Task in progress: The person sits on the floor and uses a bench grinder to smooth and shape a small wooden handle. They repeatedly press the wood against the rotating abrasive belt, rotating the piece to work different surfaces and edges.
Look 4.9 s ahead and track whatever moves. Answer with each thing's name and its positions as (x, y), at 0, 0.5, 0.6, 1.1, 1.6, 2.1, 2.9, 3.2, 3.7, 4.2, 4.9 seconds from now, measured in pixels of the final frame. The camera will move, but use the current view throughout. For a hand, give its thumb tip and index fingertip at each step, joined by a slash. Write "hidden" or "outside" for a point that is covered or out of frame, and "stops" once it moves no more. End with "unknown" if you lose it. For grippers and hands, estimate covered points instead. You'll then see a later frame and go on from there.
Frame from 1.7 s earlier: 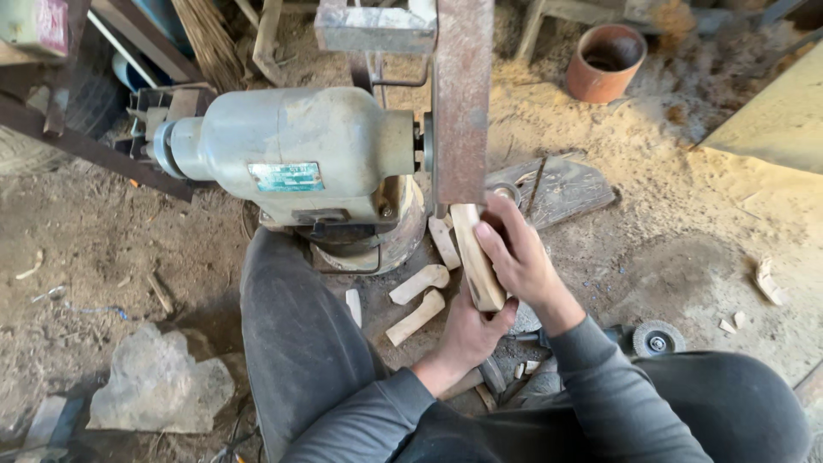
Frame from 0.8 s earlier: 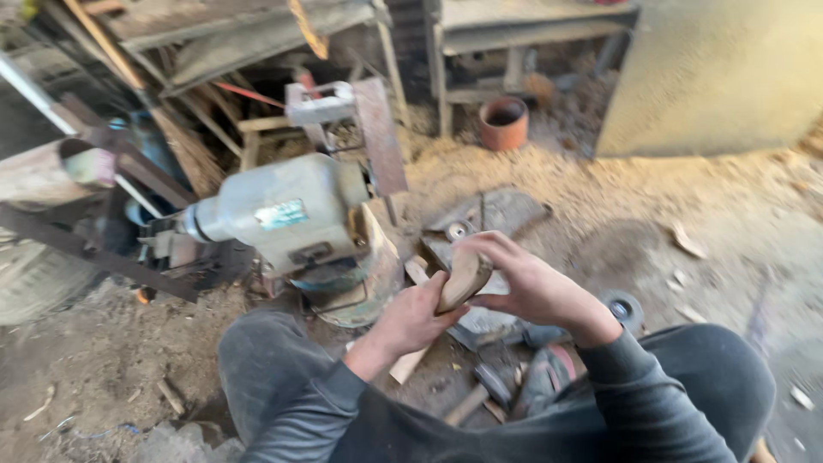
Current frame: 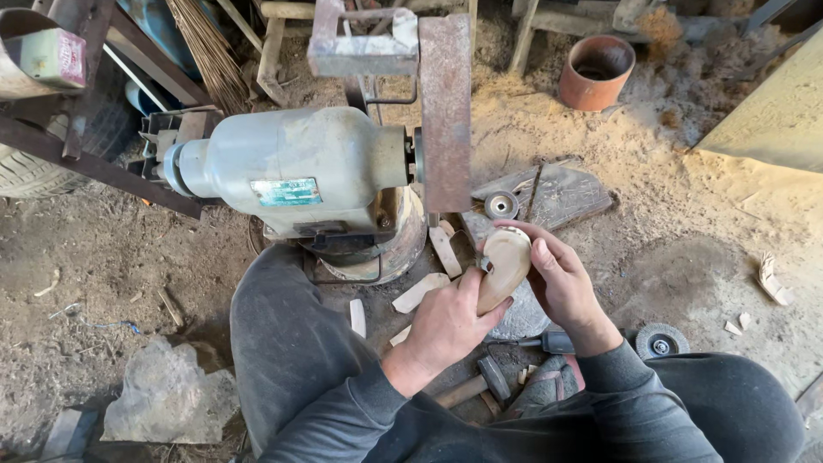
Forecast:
curved pale wooden handle: (503, 269) (494, 274) (490, 273) (475, 270) (482, 264) (468, 248) (441, 252) (441, 253) (469, 252) (470, 251) (445, 253)
left hand: (510, 303)/(482, 287) (495, 312)/(476, 287) (486, 308)/(470, 281) (469, 305)/(452, 272) (500, 297)/(482, 281) (484, 261)/(480, 258) (446, 269)/(449, 272) (444, 270)/(449, 270) (483, 278)/(478, 265) (484, 279)/(479, 265) (447, 270)/(449, 268)
right hand: (536, 240)/(499, 223) (527, 233)/(500, 219) (527, 233)/(500, 219) (512, 240)/(494, 215) (489, 219)/(476, 215) (465, 182)/(455, 165) (470, 207)/(472, 197) (470, 205)/(469, 204) (469, 190)/(454, 174) (468, 185)/(451, 169) (464, 209)/(462, 198)

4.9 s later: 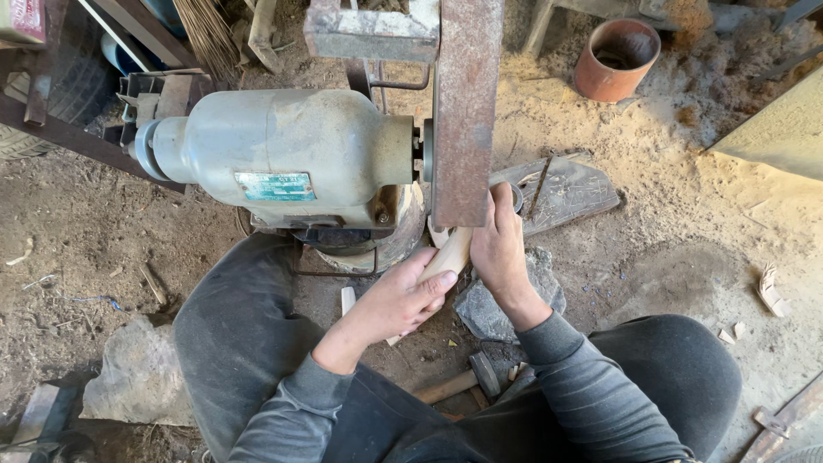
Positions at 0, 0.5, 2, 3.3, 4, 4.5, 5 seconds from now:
curved pale wooden handle: (451, 253) (479, 255) (467, 256) (459, 256) (501, 239) (489, 238) (496, 233)
left hand: (453, 276)/(455, 270) (492, 291)/(488, 274) (470, 281)/(468, 274) (457, 297)/(456, 269) (486, 251)/(502, 242) (471, 227)/(490, 217) (485, 231)/(494, 226)
right hand: (474, 207)/(473, 194) (481, 186)/(467, 163) (482, 192)/(466, 211) (475, 197)/(451, 193) (502, 232)/(485, 238) (493, 213)/(485, 207) (478, 198)/(476, 227)

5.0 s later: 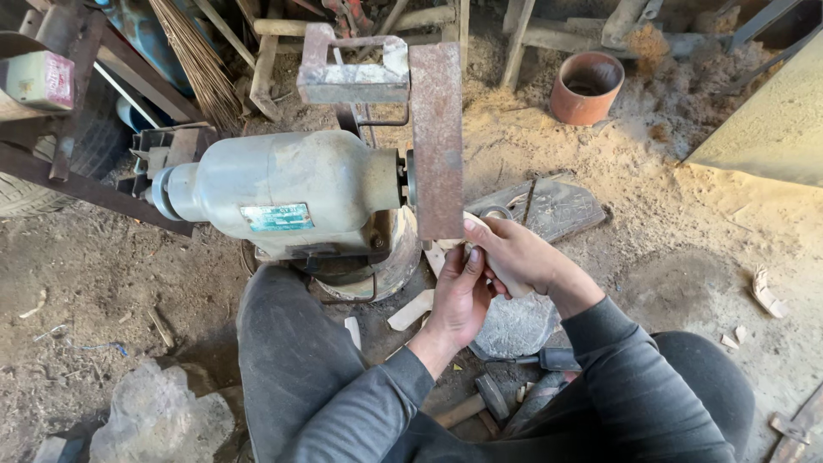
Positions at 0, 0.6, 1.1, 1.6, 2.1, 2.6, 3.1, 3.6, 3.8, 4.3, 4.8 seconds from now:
curved pale wooden handle: (486, 252) (482, 256) (488, 252) (509, 269) (739, 352) (707, 366) (552, 297) (525, 274) (524, 261) (504, 264) (487, 238)
left hand: (475, 250)/(484, 246) (464, 242)/(478, 244) (476, 249)/(488, 253) (505, 269)/(520, 266) (490, 453)/(480, 438) (486, 443)/(467, 430) outside outside (509, 386)/(486, 348) (528, 272)/(535, 263) (506, 235)/(524, 238)
right hand: (466, 220)/(467, 248) (478, 222)/(463, 237) (475, 222)/(468, 251) (503, 306)/(510, 282) (697, 400)/(730, 363) (678, 405)/(706, 384) (541, 326)/(557, 296) (521, 304)/(549, 296) (521, 296)/(546, 291) (510, 292)/(527, 265) (485, 262)/(509, 248)

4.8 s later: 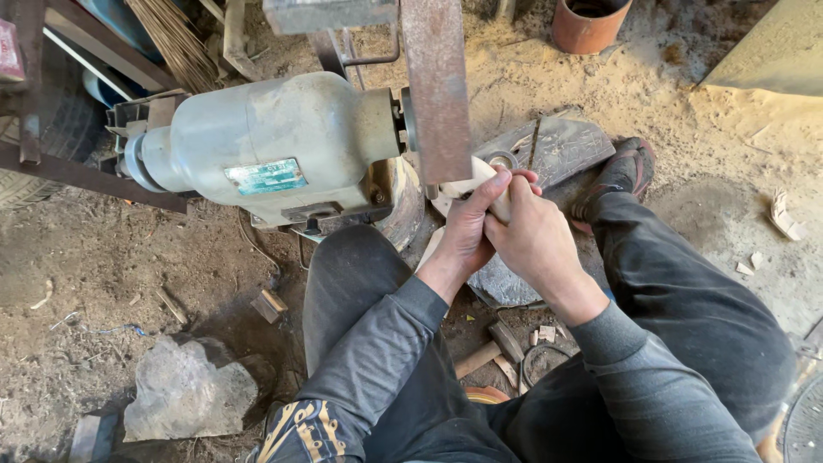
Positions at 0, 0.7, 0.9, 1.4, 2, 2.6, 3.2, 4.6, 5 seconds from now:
curved pale wooden handle: (486, 183) (476, 171) (486, 169) (490, 163) (487, 172) (494, 166) (522, 182) (543, 175) (543, 178)
left hand: (505, 174)/(526, 178) (494, 171)/(510, 172) (497, 171)/(498, 155) (481, 160)/(493, 145) (474, 161)/(503, 163) (480, 164)/(503, 146) (538, 231)/(536, 181) (556, 238)/(540, 187) (559, 240)/(541, 192)
right hand: (486, 210)/(511, 191) (485, 205)/(502, 184) (493, 189)/(494, 160) (492, 185)/(491, 151) (483, 197)/(508, 186) (487, 184)/(493, 157) (533, 204)/(526, 161) (582, 114)/(559, 98) (580, 113)/(552, 100)

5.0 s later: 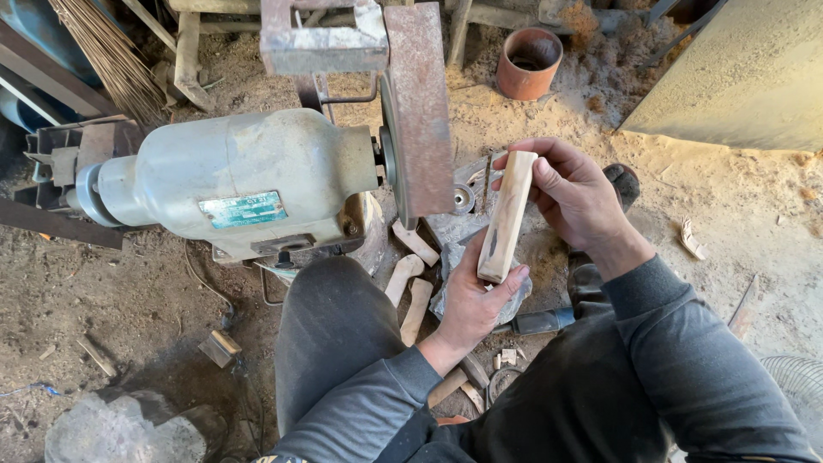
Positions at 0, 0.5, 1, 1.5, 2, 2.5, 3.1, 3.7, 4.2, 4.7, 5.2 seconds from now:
curved pale wooden handle: (508, 216) (506, 221) (447, 234) (427, 253) (421, 249) (421, 240) (424, 234) (428, 259) (484, 262) (512, 279) (510, 271)
left hand: (524, 272)/(505, 227) (527, 277)/(501, 228) (471, 257)/(484, 273) (454, 261)/(464, 279) (440, 249)/(446, 272) (435, 237)/(440, 263) (434, 230)/(438, 257) (456, 265)/(459, 288) (502, 310)/(481, 273) (503, 304)/(526, 327) (471, 281)/(500, 327)
right hand: (540, 161)/(515, 148) (537, 163)/(511, 153) (440, 171)/(445, 165) (414, 186)/(412, 178) (406, 171)/(411, 172) (407, 159)/(411, 163) (410, 154)/(416, 158) (407, 184)/(411, 182) (507, 224)/(491, 209) (543, 260)/(535, 227) (533, 262)/(517, 236)

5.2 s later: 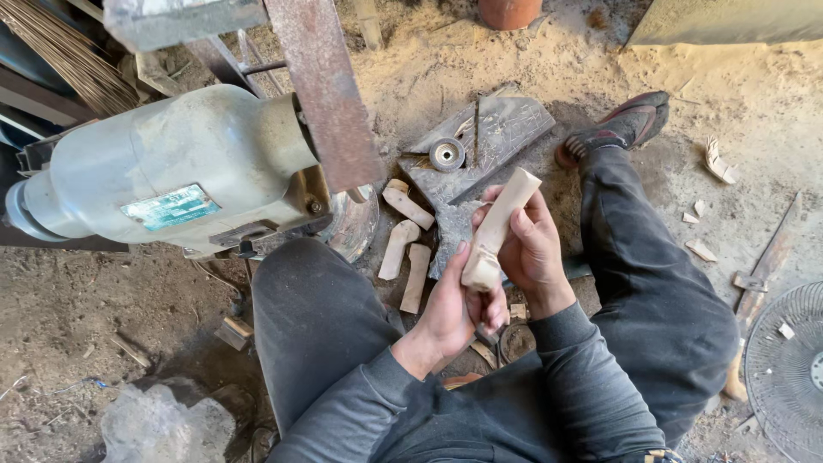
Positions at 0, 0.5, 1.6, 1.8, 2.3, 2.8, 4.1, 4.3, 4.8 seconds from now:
curved pale wooden handle: (499, 228) (481, 224) (476, 209) (477, 208) (479, 213) (491, 224) (414, 199) (411, 207) (414, 211)
left hand: (457, 243)/(493, 289) (439, 237)/(485, 261) (428, 228)/(475, 245) (429, 229)/(476, 244) (444, 237)/(483, 264) (460, 248)/(495, 285) (436, 200)/(422, 188) (435, 197)/(432, 188) (446, 202)/(428, 181)
right hand: (521, 215)/(506, 188) (509, 196)/(492, 184) (511, 199)/(501, 173) (503, 203)/(500, 173) (501, 206)/(505, 158) (509, 196)/(493, 174) (425, 195)/(417, 169) (421, 193)/(413, 176) (411, 188)/(411, 185)

